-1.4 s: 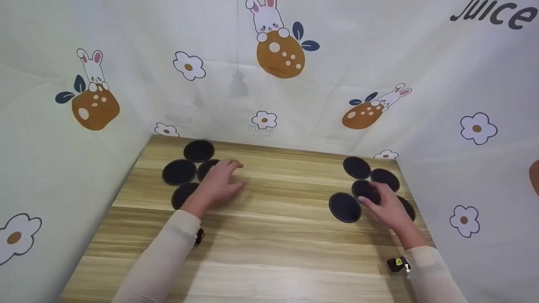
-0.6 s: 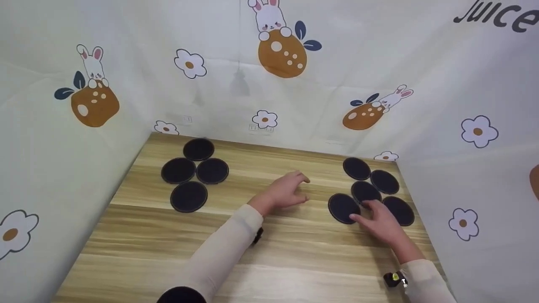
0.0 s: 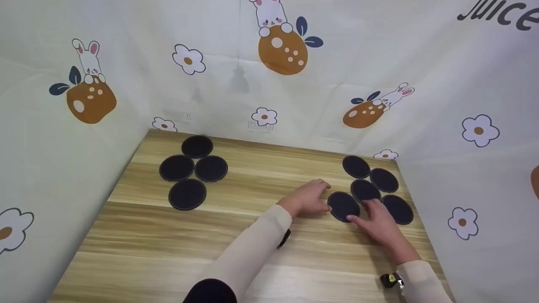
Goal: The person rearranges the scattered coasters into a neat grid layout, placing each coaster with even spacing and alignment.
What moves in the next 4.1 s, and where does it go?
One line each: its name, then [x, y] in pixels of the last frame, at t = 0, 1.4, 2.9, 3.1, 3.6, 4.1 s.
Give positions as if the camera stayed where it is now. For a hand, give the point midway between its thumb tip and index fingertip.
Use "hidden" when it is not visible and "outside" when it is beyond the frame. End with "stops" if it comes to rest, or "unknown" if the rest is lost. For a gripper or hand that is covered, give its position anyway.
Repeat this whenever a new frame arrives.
round black coaster: [344, 206] [344, 208] [313, 186] [304, 181] [286, 169] [276, 160]
left hand: [327, 200] [336, 208] [305, 188] [297, 183] [280, 171] [268, 162]
right hand: [352, 212] [344, 212] [314, 190] [306, 185] [288, 173] [277, 164]

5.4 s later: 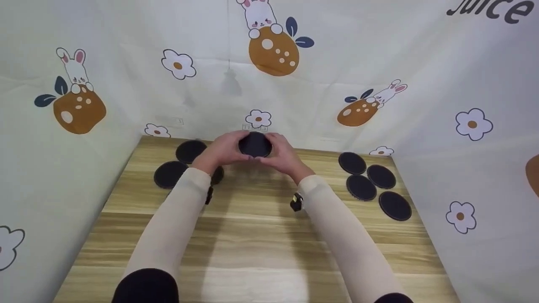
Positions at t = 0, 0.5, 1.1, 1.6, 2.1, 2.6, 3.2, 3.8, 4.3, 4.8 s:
round black coaster: [255, 145] [256, 143] [254, 152] [254, 155] stops
left hand: [248, 148] [249, 147] [249, 156] [250, 161] [250, 161] [250, 163] [254, 163] [248, 163] [247, 180] [245, 194]
right hand: [257, 149] [257, 148] [255, 156] [254, 160] [253, 160] [253, 161] [252, 161] [266, 167] [279, 185] [282, 194]

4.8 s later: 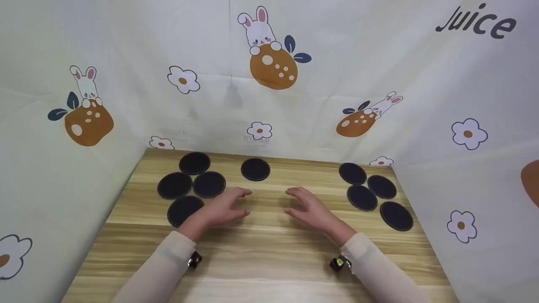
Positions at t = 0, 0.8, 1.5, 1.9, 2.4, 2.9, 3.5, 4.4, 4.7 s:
left hand: [246, 204] [227, 200] [182, 206] [178, 208] [176, 213] [177, 215] [177, 216] [181, 218] [182, 217]
right hand: [283, 204] [268, 208] [226, 211] [209, 212] [199, 215] [195, 217] stops

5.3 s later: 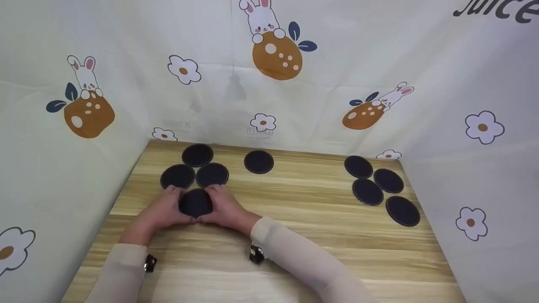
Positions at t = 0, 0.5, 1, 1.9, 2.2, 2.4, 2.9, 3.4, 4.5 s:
round black coaster: [195, 203] [205, 199] [225, 189] [260, 166] [269, 161] [274, 156] [283, 150] [287, 147] [289, 154]
left hand: [188, 210] [196, 205] [216, 194] [252, 170] [261, 165] [266, 161] [276, 155] [280, 152] [280, 159]
right hand: [198, 206] [208, 201] [227, 193] [261, 170] [270, 165] [276, 161] [285, 155] [289, 151] [289, 159]

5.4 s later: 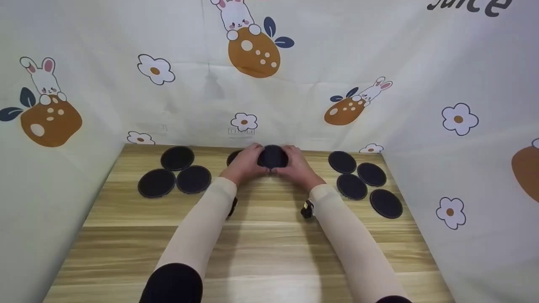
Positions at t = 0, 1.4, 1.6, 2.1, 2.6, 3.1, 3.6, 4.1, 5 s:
left hand: [264, 163] [263, 164] [262, 165] [263, 165] [264, 164] [262, 166] [266, 187] [266, 201] [302, 194]
right hand: [273, 161] [272, 164] [271, 164] [272, 165] [271, 165] [278, 169] [282, 187] [286, 199] [324, 188]

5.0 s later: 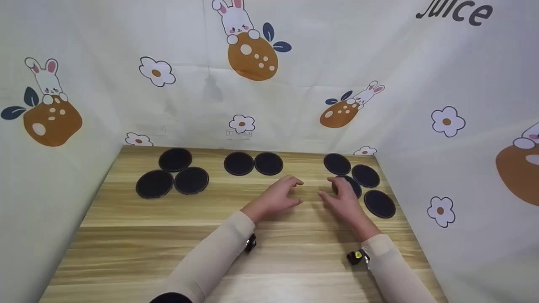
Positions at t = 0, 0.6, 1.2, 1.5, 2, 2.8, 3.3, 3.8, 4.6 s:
round black coaster: [348, 188] [348, 188] [346, 187] [347, 187] [346, 187] [344, 187] [336, 181] [318, 169] [303, 152]
left hand: [299, 194] [325, 187] [338, 193] [342, 191] [337, 190] [334, 188] [325, 183] [307, 172] [292, 154]
right hand: [320, 188] [347, 190] [348, 194] [347, 194] [346, 193] [345, 192] [337, 188] [320, 175] [304, 158]

